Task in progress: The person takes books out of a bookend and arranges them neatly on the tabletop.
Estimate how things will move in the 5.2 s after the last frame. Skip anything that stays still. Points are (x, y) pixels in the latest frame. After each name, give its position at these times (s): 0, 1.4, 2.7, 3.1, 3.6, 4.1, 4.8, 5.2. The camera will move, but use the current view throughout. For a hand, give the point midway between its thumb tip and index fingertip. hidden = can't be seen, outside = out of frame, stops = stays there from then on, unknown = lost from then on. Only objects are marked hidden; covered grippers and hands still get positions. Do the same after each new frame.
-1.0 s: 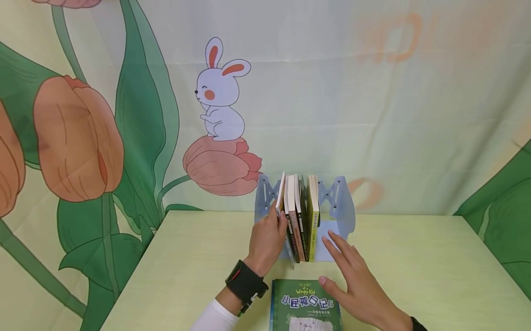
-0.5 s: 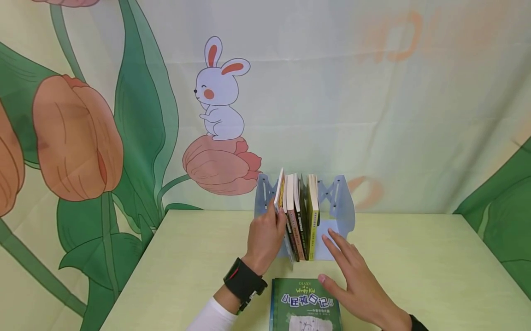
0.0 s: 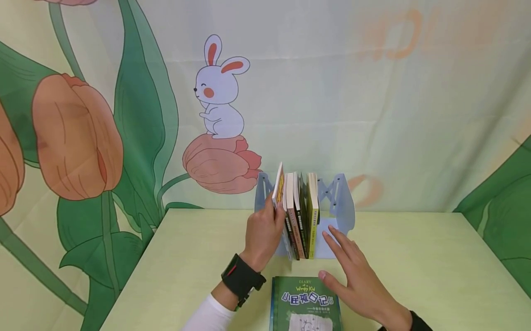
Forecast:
pale blue book with red title banner: (280, 206) (278, 202) (277, 196) (277, 194) (276, 190) (275, 188) (272, 182) (275, 179)
left hand: (272, 195) (268, 190) (267, 186) (267, 182) (266, 179) (265, 180) (262, 178) (259, 174)
right hand: (310, 242) (307, 234) (307, 231) unknown

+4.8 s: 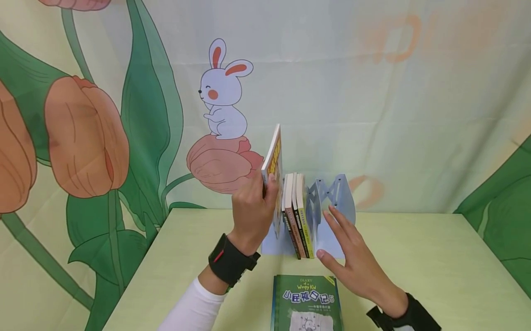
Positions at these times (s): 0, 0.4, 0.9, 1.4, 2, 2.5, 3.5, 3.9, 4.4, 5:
pale blue book with red title banner: (275, 181) (278, 178) (281, 181) (282, 190) (289, 205) (295, 222) (305, 239) (308, 242) (311, 246) (311, 241)
left hand: (264, 177) (262, 173) (259, 175) (256, 179) (262, 188) (264, 193) (265, 198) stops

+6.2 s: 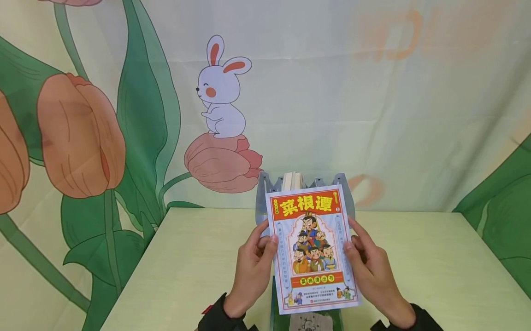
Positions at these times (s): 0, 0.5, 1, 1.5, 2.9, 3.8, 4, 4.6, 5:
pale blue book with red title banner: (313, 247) (312, 255) (312, 264) (311, 276) (309, 297) (309, 306) (309, 307) (308, 312) (308, 314)
left hand: (269, 221) (269, 224) (270, 228) (269, 235) (271, 256) (272, 268) (273, 269) (272, 274) (271, 278)
right hand: (331, 223) (330, 230) (329, 237) (328, 247) (323, 268) (322, 280) (322, 282) (322, 287) (320, 290)

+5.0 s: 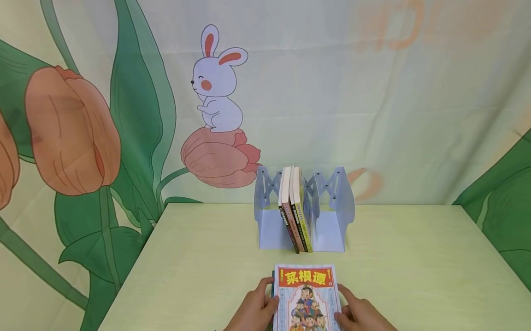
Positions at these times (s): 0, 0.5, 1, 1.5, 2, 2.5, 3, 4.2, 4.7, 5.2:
left hand: (271, 273) (271, 275) (271, 277) (271, 279) (271, 279) (271, 278) (269, 271) (270, 249) (270, 237) (269, 224)
right hand: (319, 285) (319, 287) (318, 288) (319, 289) (319, 289) (319, 286) (320, 278) (320, 256) (320, 251) (320, 248)

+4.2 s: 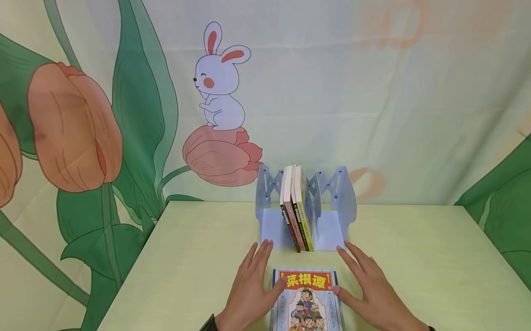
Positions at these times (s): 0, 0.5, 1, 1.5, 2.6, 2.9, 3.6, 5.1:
left hand: (271, 248) (272, 236) (270, 222) (270, 211) (274, 202) (276, 201) stops
right hand: (321, 255) (321, 250) (322, 247) (321, 245) (320, 242) stops

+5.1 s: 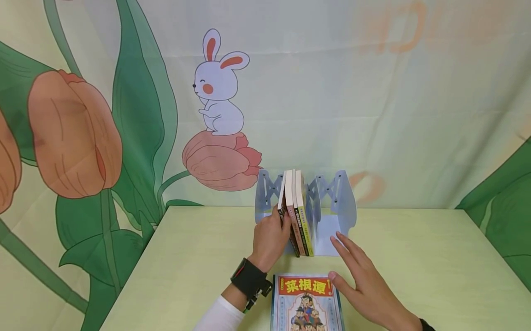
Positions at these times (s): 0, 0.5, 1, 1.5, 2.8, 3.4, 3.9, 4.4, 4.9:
thin book with black spine: (284, 212) (284, 213) (283, 212) (282, 208) (280, 203) (279, 200) (279, 197) (279, 194) (279, 190)
left hand: (278, 207) (277, 205) (276, 205) (275, 203) (272, 198) (270, 195) (269, 191) (269, 188) (269, 185)

